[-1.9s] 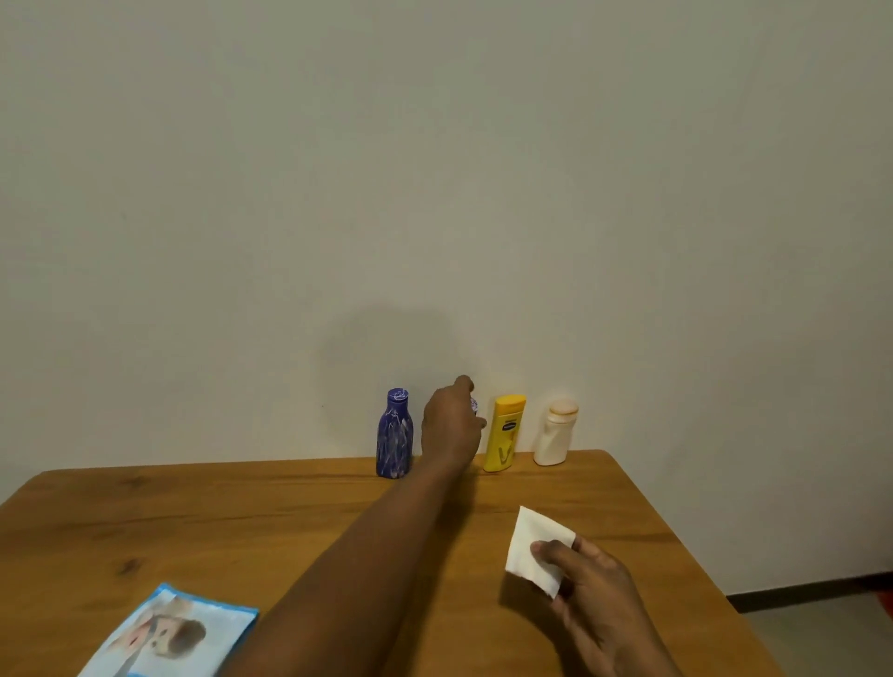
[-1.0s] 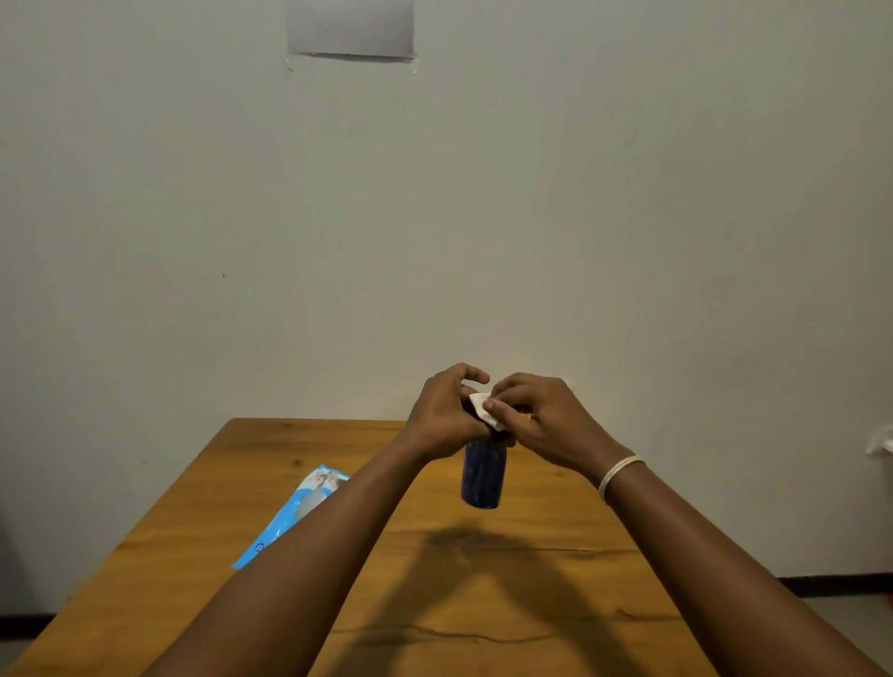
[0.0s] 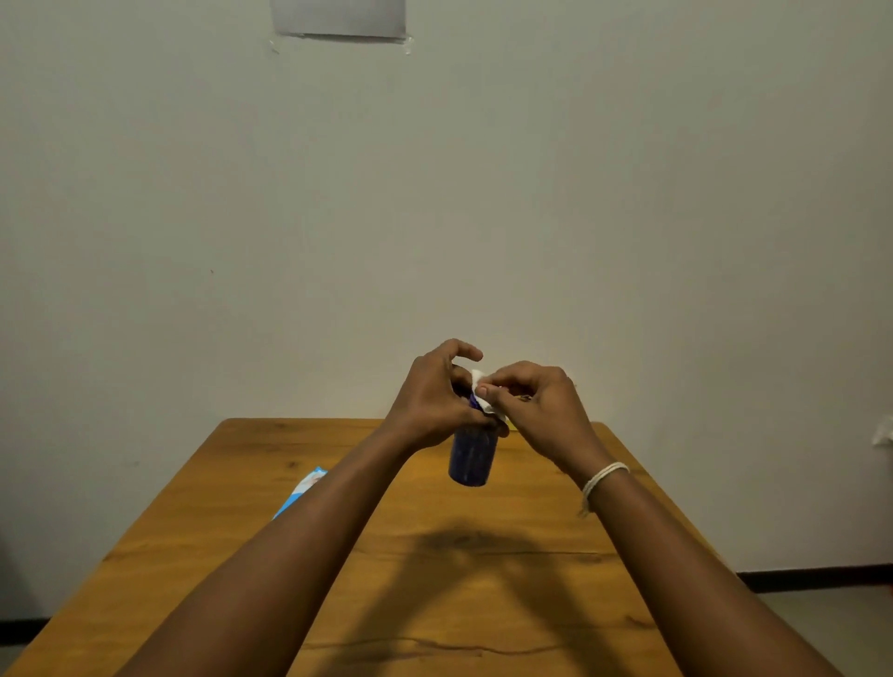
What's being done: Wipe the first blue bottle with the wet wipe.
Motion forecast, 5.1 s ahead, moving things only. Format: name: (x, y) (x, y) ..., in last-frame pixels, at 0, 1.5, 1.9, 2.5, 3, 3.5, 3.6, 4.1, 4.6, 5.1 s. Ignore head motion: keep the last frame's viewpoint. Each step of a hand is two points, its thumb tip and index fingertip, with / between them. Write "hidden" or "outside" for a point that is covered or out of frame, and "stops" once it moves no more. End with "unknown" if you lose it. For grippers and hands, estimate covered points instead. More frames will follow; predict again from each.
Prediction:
blue plastic bottle: (474, 444) (486, 427) (461, 413) (453, 409) (446, 372) (435, 373) (447, 388) (451, 378) (458, 377) (465, 397)
white wet wipe: (483, 392) (500, 364) (462, 449) (443, 376) (453, 376) (457, 415) (465, 373) (472, 404) (482, 360) (467, 337)
left hand: (503, 423)/(480, 357) (456, 358)/(470, 346) (451, 343)/(466, 333) (448, 331)/(461, 323) (421, 307)/(436, 296) (422, 308)/(433, 295) (439, 316)/(449, 305) (441, 308)/(455, 296) (475, 313)/(465, 293) (452, 332)/(468, 311)
right hand: (485, 385)/(481, 383) (509, 360)/(507, 334) (466, 470)/(451, 436) (451, 390)/(438, 363) (451, 363)/(456, 343) (452, 402)/(439, 407) (460, 359)/(450, 359) (473, 395)/(463, 382) (475, 365)/(494, 335) (466, 340)/(482, 318)

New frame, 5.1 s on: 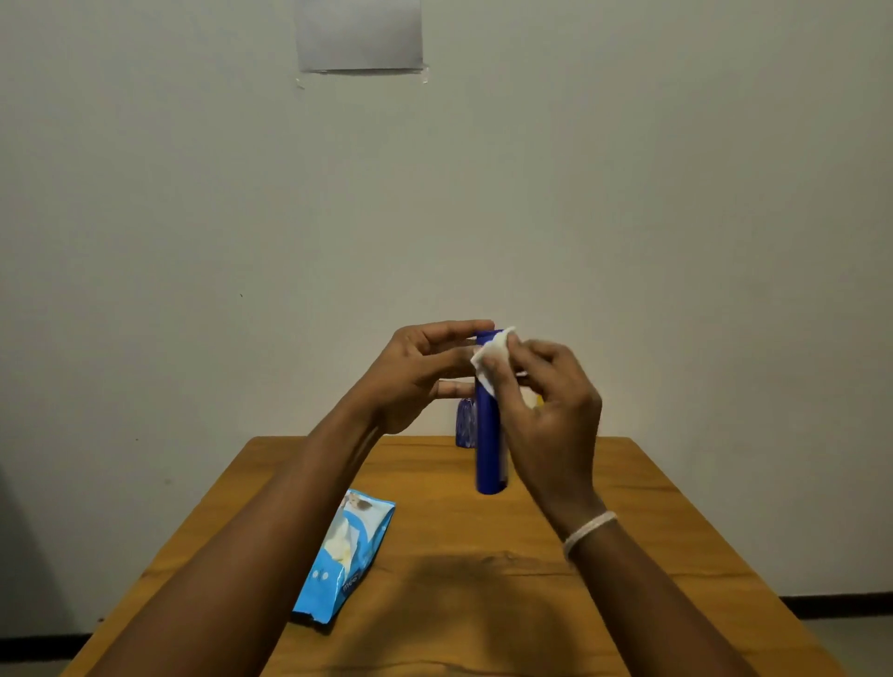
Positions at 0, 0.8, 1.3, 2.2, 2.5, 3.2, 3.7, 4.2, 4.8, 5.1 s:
blue plastic bottle: (490, 416) (468, 414) (472, 405) (463, 385) (474, 370) (455, 379) (470, 360) (488, 394) (471, 404) (493, 410)
white wet wipe: (491, 357) (485, 383) (473, 364) (481, 413) (485, 403) (473, 395) (498, 421) (518, 394) (488, 462) (508, 395)
left hand: (475, 352)/(491, 330) (477, 341)/(486, 325) (465, 330)/(477, 318) (450, 315)/(459, 299) (481, 328)/(460, 303) (441, 318)/(456, 294) (448, 316)/(439, 285) (476, 340)/(474, 309) (462, 341)/(479, 321) (473, 346)/(482, 327)
right hand: (491, 361)/(505, 338) (490, 396)/(496, 379) (474, 371)/(491, 344) (482, 417)/(486, 389) (470, 407)/(498, 367) (471, 389)/(469, 371) (501, 398)/(504, 399) (506, 394)/(503, 389) (483, 452)/(478, 441) (504, 395)/(511, 378)

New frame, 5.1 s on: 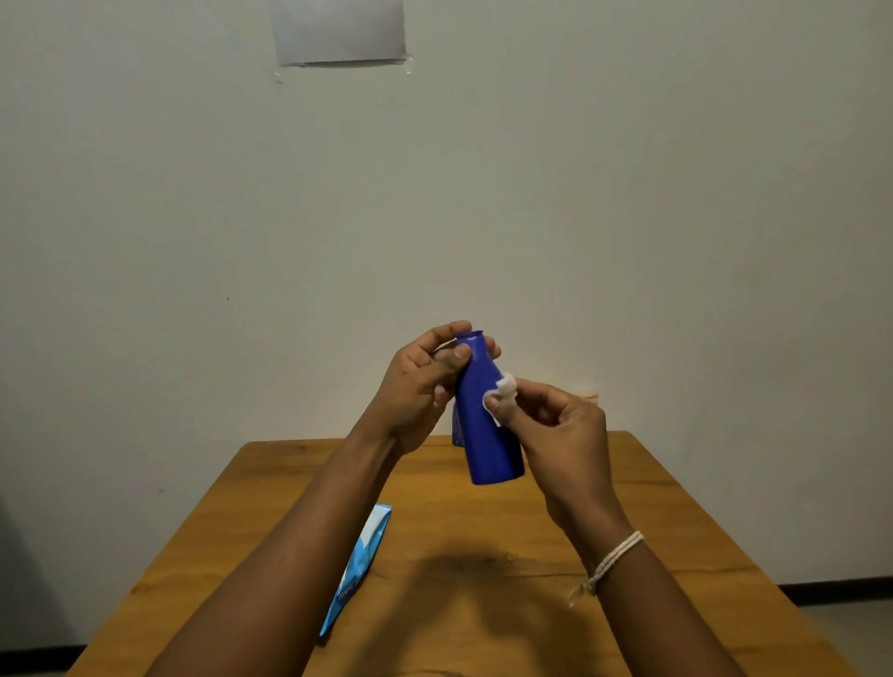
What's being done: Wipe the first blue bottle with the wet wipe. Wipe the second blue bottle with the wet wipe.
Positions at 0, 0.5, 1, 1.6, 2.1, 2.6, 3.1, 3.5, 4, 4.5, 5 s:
blue plastic bottle: (486, 412) (470, 403) (476, 405) (501, 397) (505, 405) stops
blue plastic bottle: (456, 427) (456, 427) (456, 427) (456, 427) (456, 427) (456, 427) (465, 419) (486, 438) (474, 482) (454, 442) (473, 446)
white wet wipe: (500, 396) (481, 459) (511, 445) (530, 459) (540, 470) (528, 472) (520, 477) (530, 433) (475, 430) (477, 405) (472, 380)
left hand: (463, 346)/(473, 326) (480, 355)/(454, 346) (491, 369)/(466, 373) (505, 392)/(512, 373) (503, 401)/(513, 379) (470, 392)/(455, 375) (469, 400)/(461, 379) (483, 421)/(483, 406) (477, 456)/(486, 451) (469, 403)/(474, 388) (465, 381)/(476, 379)
right hand: (495, 397)/(503, 379) (497, 445)/(481, 448) (514, 435)/(518, 444) (535, 456)/(540, 452) (544, 469)/(548, 465) (531, 467)/(537, 465) (521, 470)/(528, 470) (539, 419)/(541, 418) (475, 437)/(475, 432) (475, 382)/(473, 380) (476, 370)/(464, 361)

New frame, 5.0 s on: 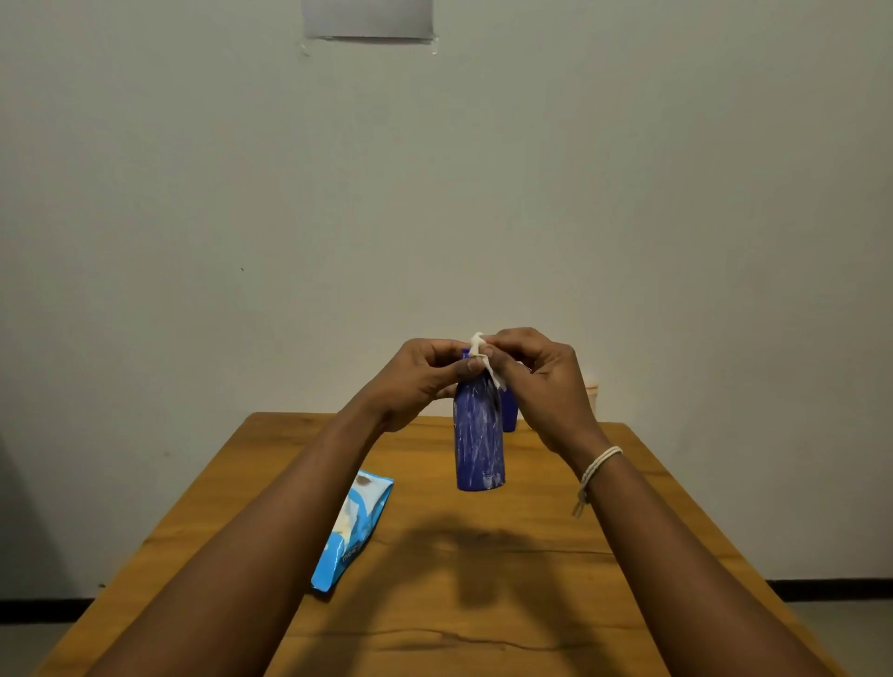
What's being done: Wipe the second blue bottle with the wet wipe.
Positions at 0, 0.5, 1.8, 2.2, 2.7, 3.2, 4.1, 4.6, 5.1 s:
blue plastic bottle: (479, 423) (486, 430) (468, 368) (480, 358) (473, 355) (474, 381) (464, 363) (458, 338) (462, 329)
white wet wipe: (486, 357) (477, 395) (491, 420) (488, 414) (499, 411) (496, 352) (463, 382) (463, 406) (463, 378)
left hand: (477, 358)/(487, 358) (481, 352)/(491, 360) (453, 300)/(462, 312) (463, 292)/(468, 302) (465, 279)/(479, 274) (499, 309)/(510, 294) (460, 296)/(481, 290) (438, 265)/(451, 259) (430, 257)/(445, 249)
right hand: (490, 348)/(479, 339) (481, 391)/(473, 372) (492, 425)/(497, 401) (483, 424)/(493, 399) (501, 405)/(500, 390) (503, 338)/(512, 325) (471, 382)/(480, 369) (472, 408)/(481, 387) (472, 380)/(483, 362)

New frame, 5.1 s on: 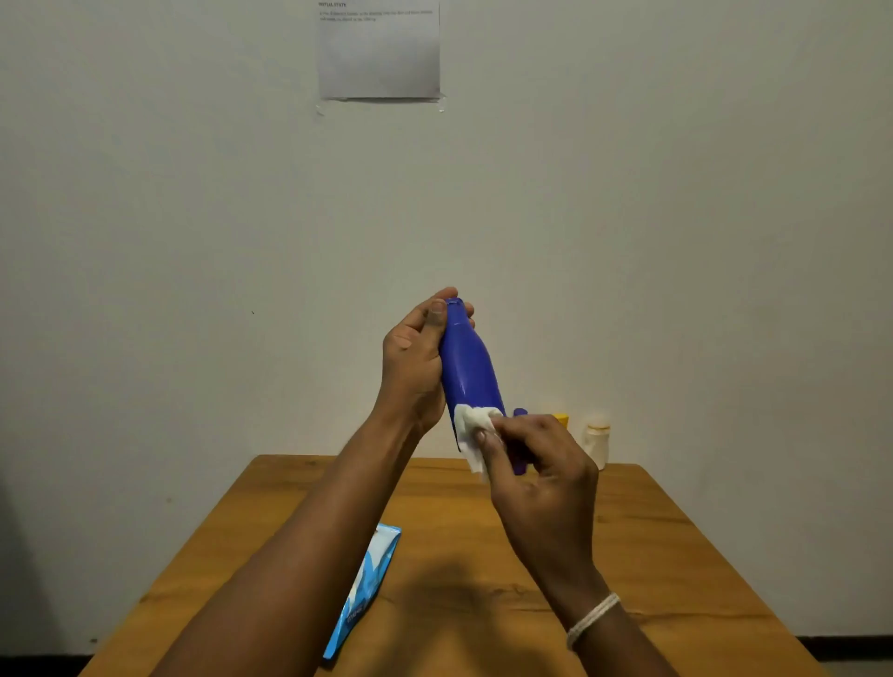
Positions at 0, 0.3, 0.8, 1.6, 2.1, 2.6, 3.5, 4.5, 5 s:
blue plastic bottle: (470, 374) (479, 383) (469, 388) (462, 372) (454, 371) (447, 375) (482, 396) (504, 429) (483, 428)
white wet wipe: (474, 433) (488, 354) (484, 364) (475, 408) (508, 395) (500, 403) (492, 385) (525, 413) (545, 465)
left hand: (439, 307)/(454, 298) (454, 310)/(474, 299) (453, 311)/(482, 303) (449, 306)/(480, 313) (439, 351)/(435, 340) (421, 345)/(419, 335) (461, 337)/(471, 318) (495, 375)/(496, 352) (484, 404)/(487, 389)
right hand: (483, 435)/(494, 415) (499, 345)/(498, 337) (491, 353)/(486, 348) (483, 397)/(485, 384) (519, 395)/(528, 373) (503, 403)/(514, 383) (504, 382)/(508, 368) (528, 408)/(530, 397) (546, 456)/(548, 453)

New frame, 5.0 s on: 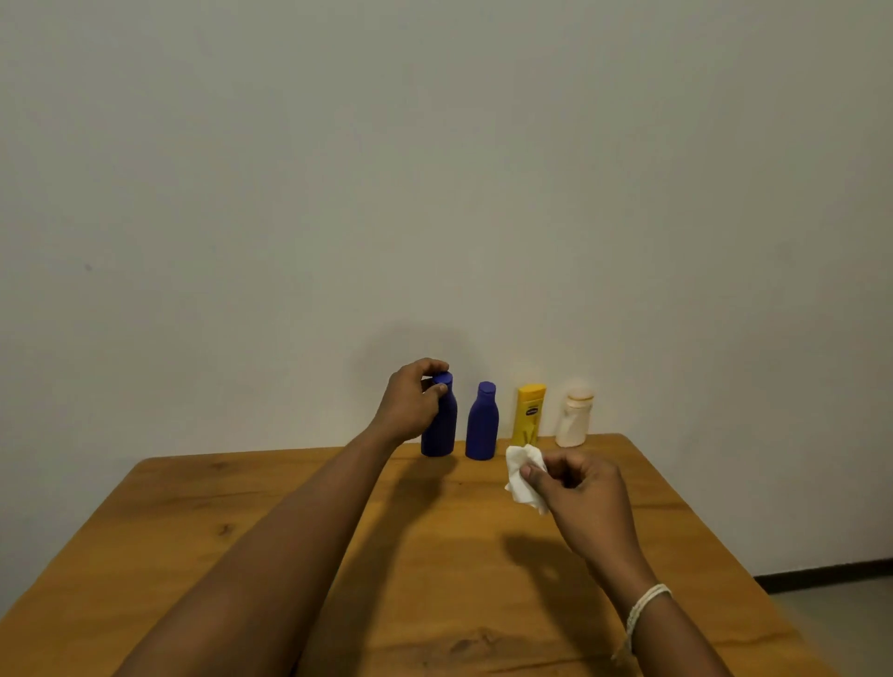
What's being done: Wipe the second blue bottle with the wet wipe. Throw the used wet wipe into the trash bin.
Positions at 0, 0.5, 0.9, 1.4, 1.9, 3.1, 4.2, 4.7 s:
white wet wipe: (525, 476) (500, 478) (493, 484) (500, 483) (530, 461) (722, 469) (785, 546) hidden
left hand: (440, 386)/(444, 365) (430, 398)/(432, 380) (432, 402)/(435, 380) (425, 398)/(409, 367) (527, 415)/(540, 441) (703, 461)/(707, 473) (747, 520)/(744, 523) (651, 507)/(668, 505)
right hand: (526, 464)/(528, 459) (501, 470)/(505, 459) (493, 476)/(497, 465) (505, 474)/(507, 462) (538, 453)/(539, 431) (723, 463)/(722, 464) (815, 555)/(813, 561) (690, 512)/(690, 504)

